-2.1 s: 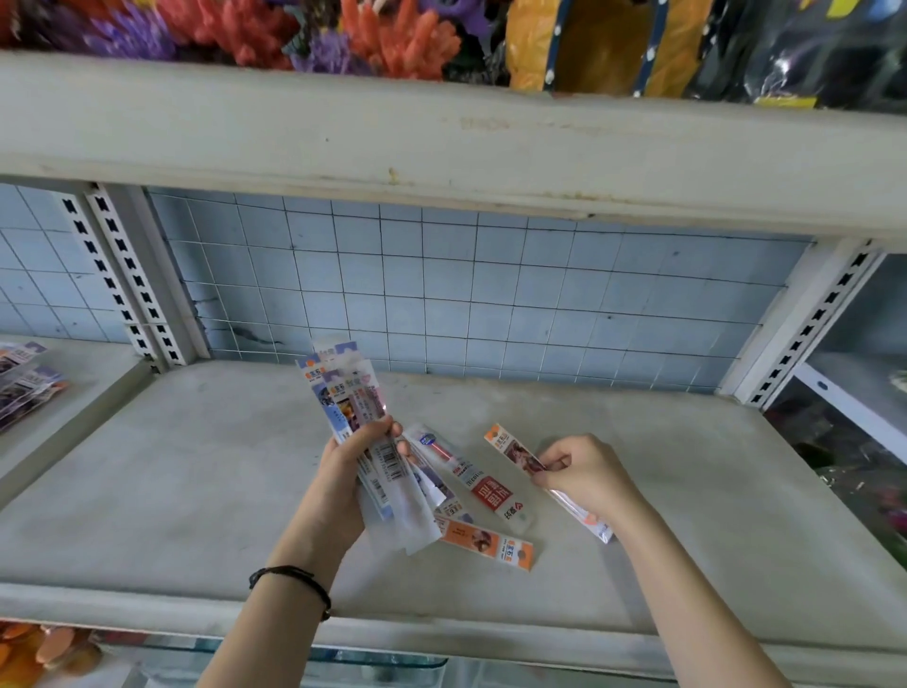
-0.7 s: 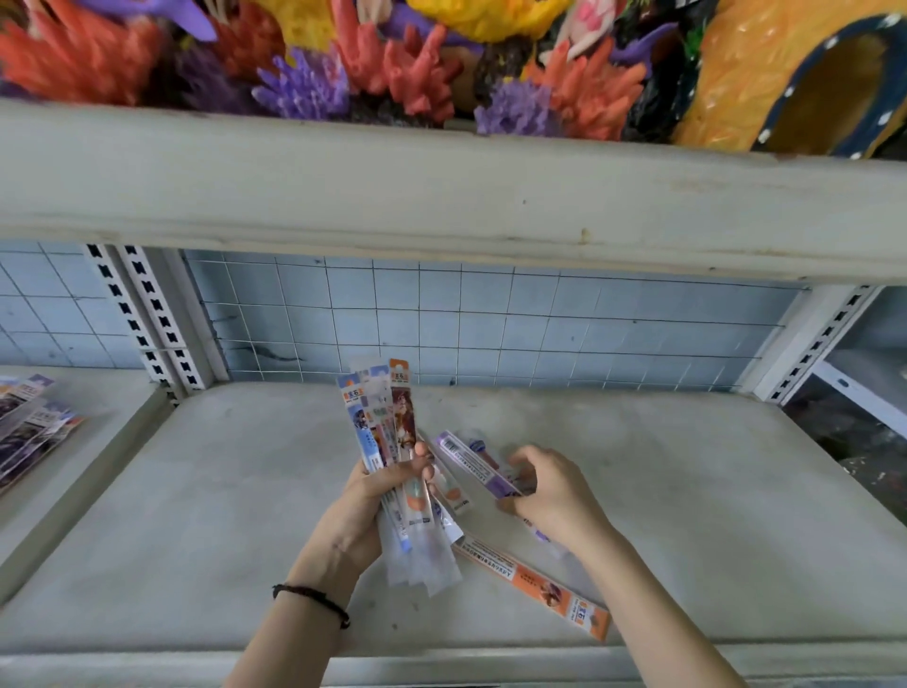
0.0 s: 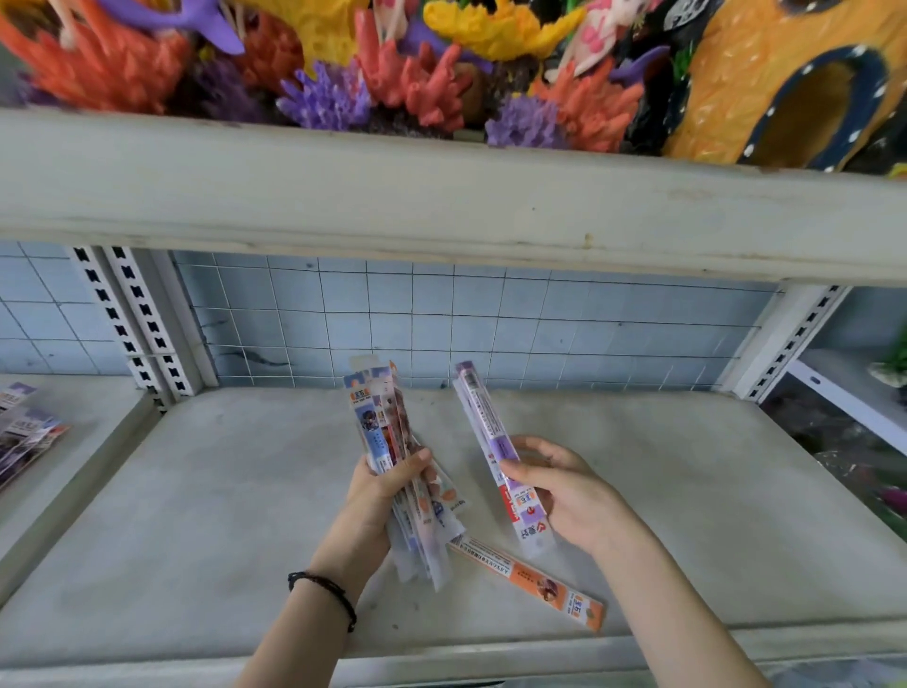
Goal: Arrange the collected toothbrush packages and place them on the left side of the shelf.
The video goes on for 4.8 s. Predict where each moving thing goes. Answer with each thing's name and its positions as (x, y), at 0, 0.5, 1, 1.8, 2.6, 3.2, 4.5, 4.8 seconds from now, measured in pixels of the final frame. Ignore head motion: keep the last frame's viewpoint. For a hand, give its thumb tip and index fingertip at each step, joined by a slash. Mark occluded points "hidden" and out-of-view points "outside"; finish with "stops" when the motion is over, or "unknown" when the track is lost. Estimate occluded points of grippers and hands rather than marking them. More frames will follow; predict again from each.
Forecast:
bundle of toothbrush packages: (398, 475) (376, 453) (409, 474) (432, 483) (362, 489) (417, 490) (413, 502) (433, 495)
orange-topped toothbrush package with brown picture: (408, 454) (409, 450) (409, 446) (429, 435) hidden hidden hidden hidden
purple toothbrush package: (497, 447) (441, 467) (467, 436) (458, 490) hidden hidden hidden hidden
clear toothbrush package with red label: (499, 475) (446, 507) (482, 452) (471, 503) (362, 493) hidden hidden hidden
white toothbrush package with cartoon picture: (439, 479) hidden hidden hidden (418, 470) (436, 479) (426, 486) (451, 480)
orange toothbrush package: (527, 579) (527, 579) (527, 579) (527, 579) (527, 579) (527, 579) (543, 478) (538, 481)
left hand: (433, 458)/(423, 449) (422, 442)/(406, 426) (443, 450)/(436, 439) (463, 454)/(473, 450) (383, 449)/(381, 449) (453, 466)/(439, 463) (445, 476)/(437, 472) (468, 472)/(470, 464)
right hand: (495, 475)/(494, 449) (449, 507)/(462, 516) (512, 433)/(526, 425) (461, 431)/(456, 410) (439, 493)/(455, 486) (453, 515)/(466, 503) (559, 471)/(570, 429) (531, 471)/(534, 425)

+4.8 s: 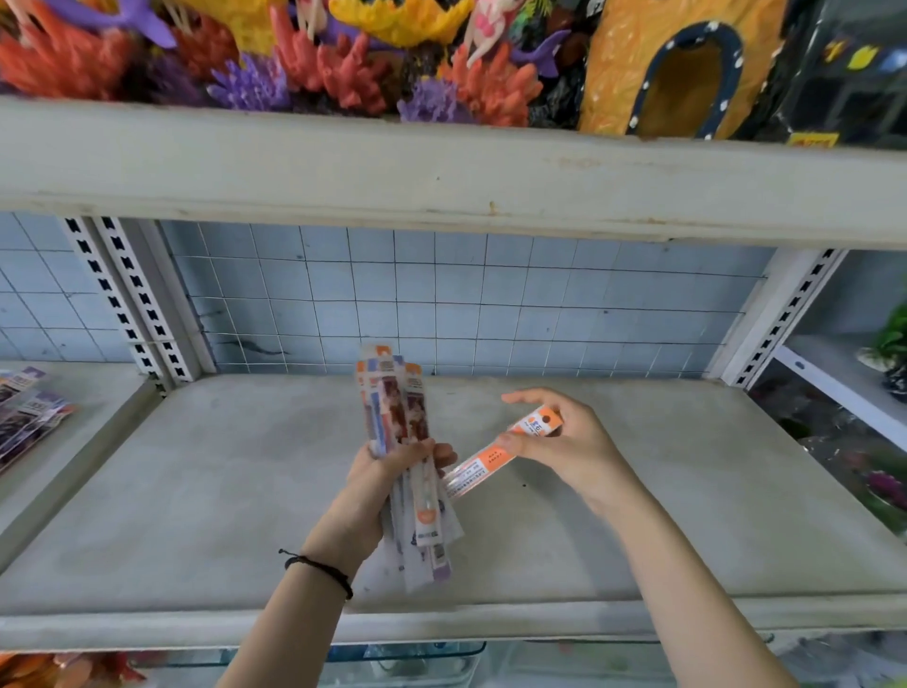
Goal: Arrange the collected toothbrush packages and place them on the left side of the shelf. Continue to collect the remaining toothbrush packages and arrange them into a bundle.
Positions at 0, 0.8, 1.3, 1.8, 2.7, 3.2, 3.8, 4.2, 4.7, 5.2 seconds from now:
bundle of toothbrush packages: (404, 468) (452, 440) (460, 410) (464, 417) (476, 426) (481, 439) (213, 470) outside outside outside
orange toothbrush package: (499, 452) (475, 442) (475, 409) (486, 414) (512, 426) (508, 450) (71, 504) outside outside outside
left hand: (438, 447)/(441, 440) (490, 444)/(482, 423) (489, 434)/(483, 417) (486, 460)/(493, 438) (502, 468)/(497, 446) (515, 483)/(509, 459) (228, 524)/(226, 466) outside outside outside
right hand: (496, 444)/(500, 401) (451, 388)/(478, 381) (433, 380)/(460, 307) (431, 393)/(469, 293) (452, 384)/(494, 297) (447, 377)/(449, 373) (193, 380)/(211, 376) outside outside outside

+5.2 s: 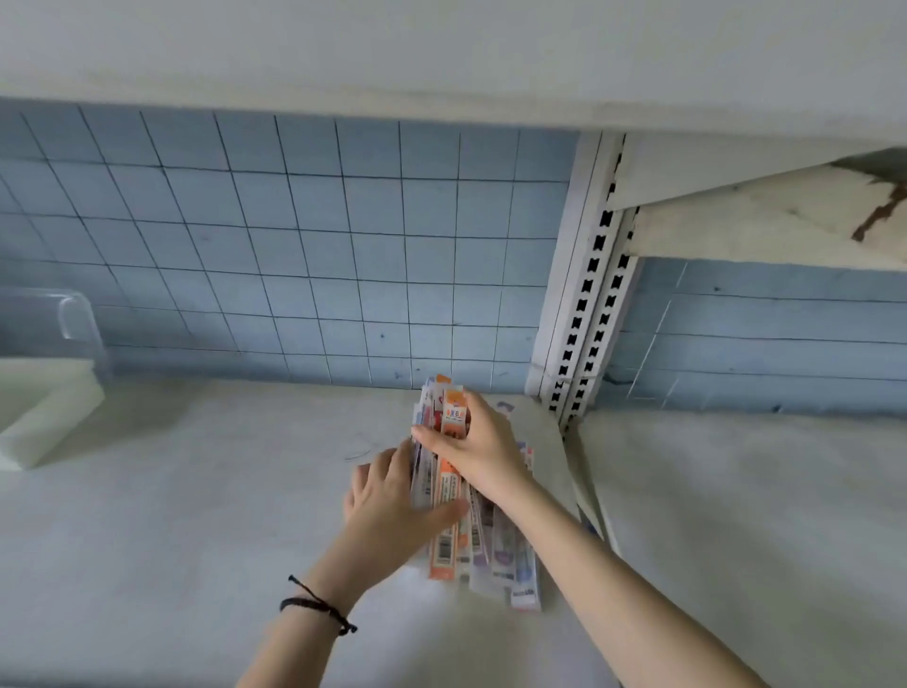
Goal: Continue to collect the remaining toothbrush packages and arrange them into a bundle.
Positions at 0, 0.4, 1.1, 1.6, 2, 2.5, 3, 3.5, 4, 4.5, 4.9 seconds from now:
bundle of toothbrush packages: (445, 479) (431, 483) (446, 482) (477, 491) (476, 488) (476, 489) (468, 455) (448, 432) (426, 426) (442, 424) (441, 441)
pile of toothbrush packages: (503, 539) (499, 526) (501, 504) (507, 510) (508, 506) (506, 507) hidden hidden hidden hidden hidden
left hand: (465, 491)/(419, 429) (449, 498)/(415, 448) (467, 507)/(446, 448) (486, 523)/(476, 452) (494, 528)/(471, 435) (489, 536)/(471, 437) (489, 519)/(451, 413) (472, 494)/(467, 430) (460, 492)/(442, 421) (462, 487)/(447, 405) (468, 491)/(452, 417)
right hand: (412, 430)/(435, 403) (461, 400)/(466, 402) (459, 421)/(464, 426) (450, 447)/(486, 434) (441, 450)/(478, 418) (443, 451)/(485, 422) (438, 438)/(479, 377) (412, 428)/(445, 369) (464, 330)/(435, 305) (498, 308)/(451, 318) (448, 346)/(453, 316)

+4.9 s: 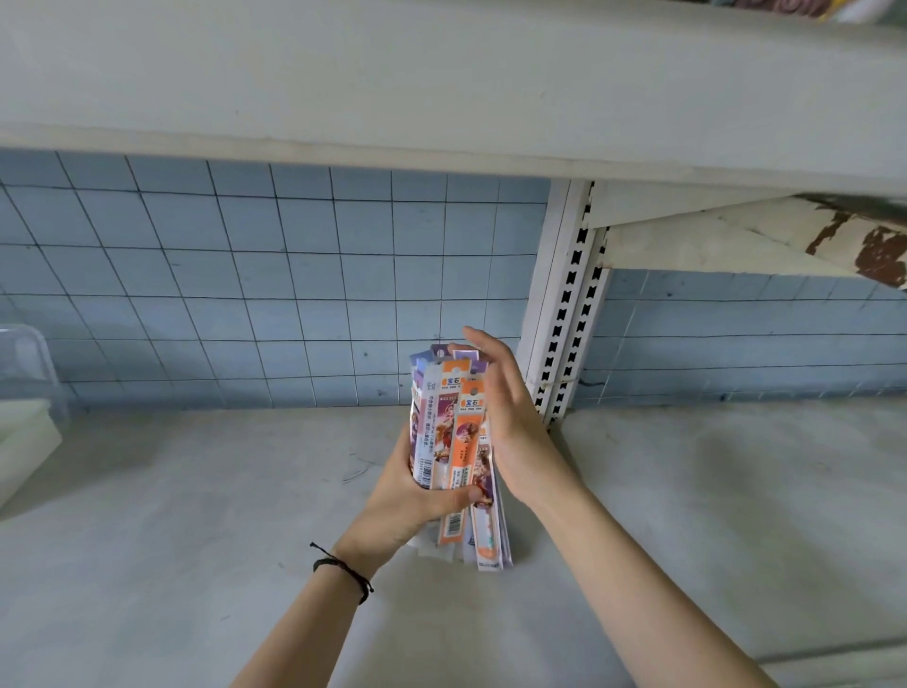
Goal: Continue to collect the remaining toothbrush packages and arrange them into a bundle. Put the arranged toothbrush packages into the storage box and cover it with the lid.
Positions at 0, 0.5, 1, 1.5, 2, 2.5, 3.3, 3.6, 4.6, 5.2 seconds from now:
bundle of toothbrush packages: (453, 451) (459, 453) (456, 430) (463, 451) (451, 452) (473, 422) (255, 490) (13, 538) outside outside
left hand: (479, 497)/(454, 427) (477, 517)/(437, 424) (475, 498)/(462, 444) (487, 529)/(468, 455) (484, 522)/(457, 436) (497, 495)/(488, 450) (230, 586)/(260, 513) outside outside outside
right hand: (469, 359)/(457, 331) (432, 421)/(435, 400) (432, 407)/(440, 371) (429, 436)/(445, 404) (420, 456)/(437, 405) (443, 410)/(448, 384) (221, 413)/(242, 389) (56, 450)/(68, 440) outside outside

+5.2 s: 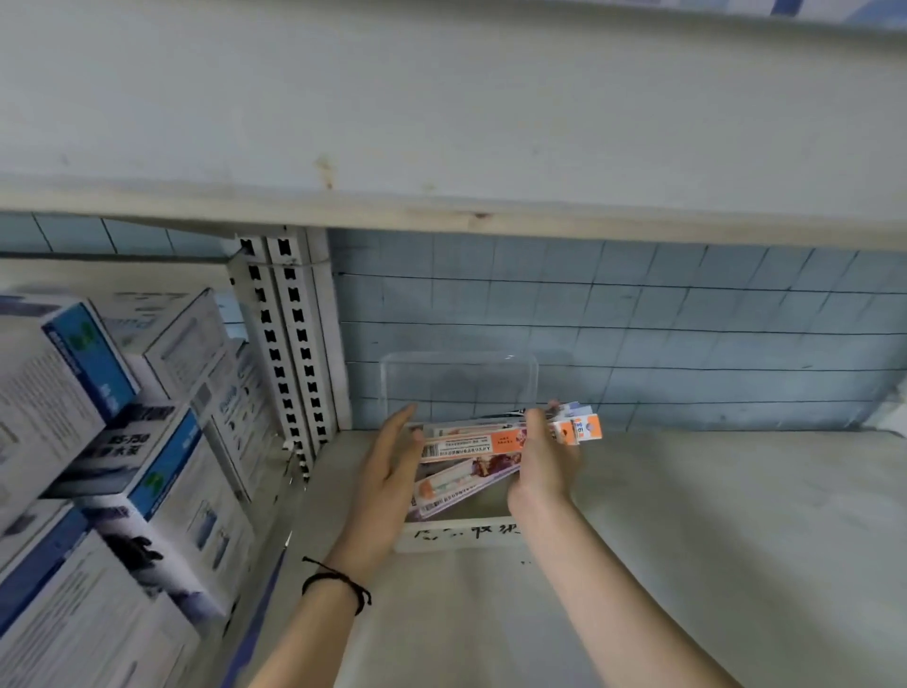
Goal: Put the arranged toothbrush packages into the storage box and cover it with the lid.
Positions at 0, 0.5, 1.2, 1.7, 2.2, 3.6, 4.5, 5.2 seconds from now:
bundle of toothbrush packages: (489, 451) (484, 446) (493, 460) (496, 471) (484, 479) (482, 490) stops
clear plastic lid: (459, 387) (459, 387) (459, 387) (459, 387) (459, 387) (459, 387) (472, 473) (471, 479)
left hand: (420, 431)/(424, 405) (425, 438)/(416, 418) (445, 446)/(444, 420) (455, 456)/(453, 424) (488, 486)/(490, 450) (386, 428)/(359, 401) (361, 424)/(390, 433) (394, 421)/(397, 446)
right hand: (520, 418)/(532, 409) (489, 413)/(492, 412) (496, 459)/(558, 394) (534, 441)/(544, 395) (511, 448)/(495, 421) (510, 452)/(537, 398) (578, 418)/(539, 414) (530, 419)/(533, 436)

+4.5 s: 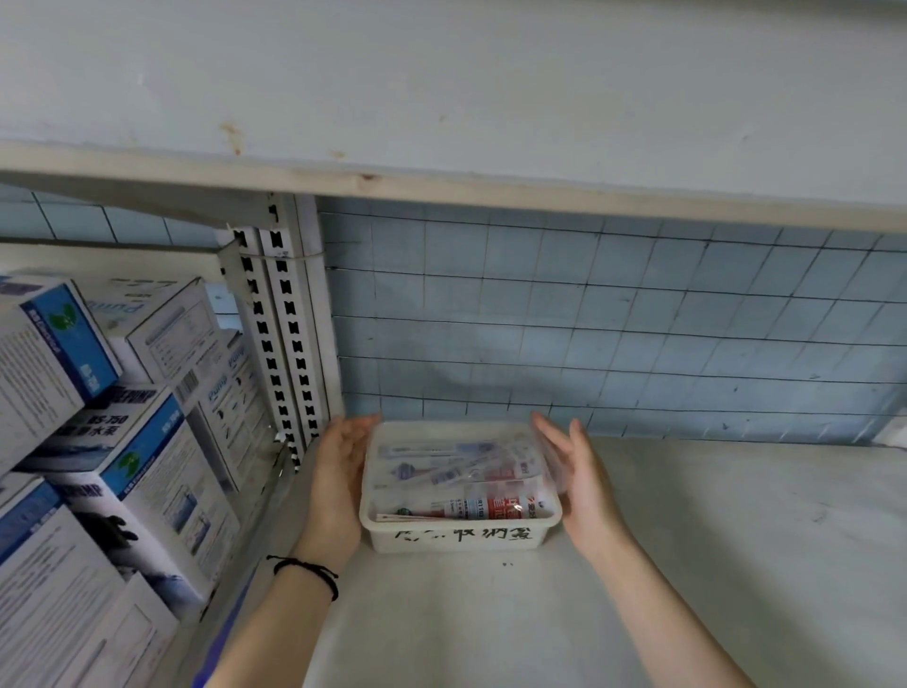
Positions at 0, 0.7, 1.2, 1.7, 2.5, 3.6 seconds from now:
clear plastic lid: (461, 472) (460, 479) (462, 481) (464, 485) (465, 486) (461, 492)
left hand: (348, 418)/(376, 428) (383, 417)/(385, 441) (388, 425)/(390, 441) (386, 427)/(387, 415) (456, 494)/(430, 421) (449, 545)/(409, 465)
right hand: (567, 420)/(529, 415) (520, 420)/(523, 437) (520, 434)/(521, 446) (526, 432)/(523, 426) (488, 467)/(497, 427) (498, 540)/(538, 442)

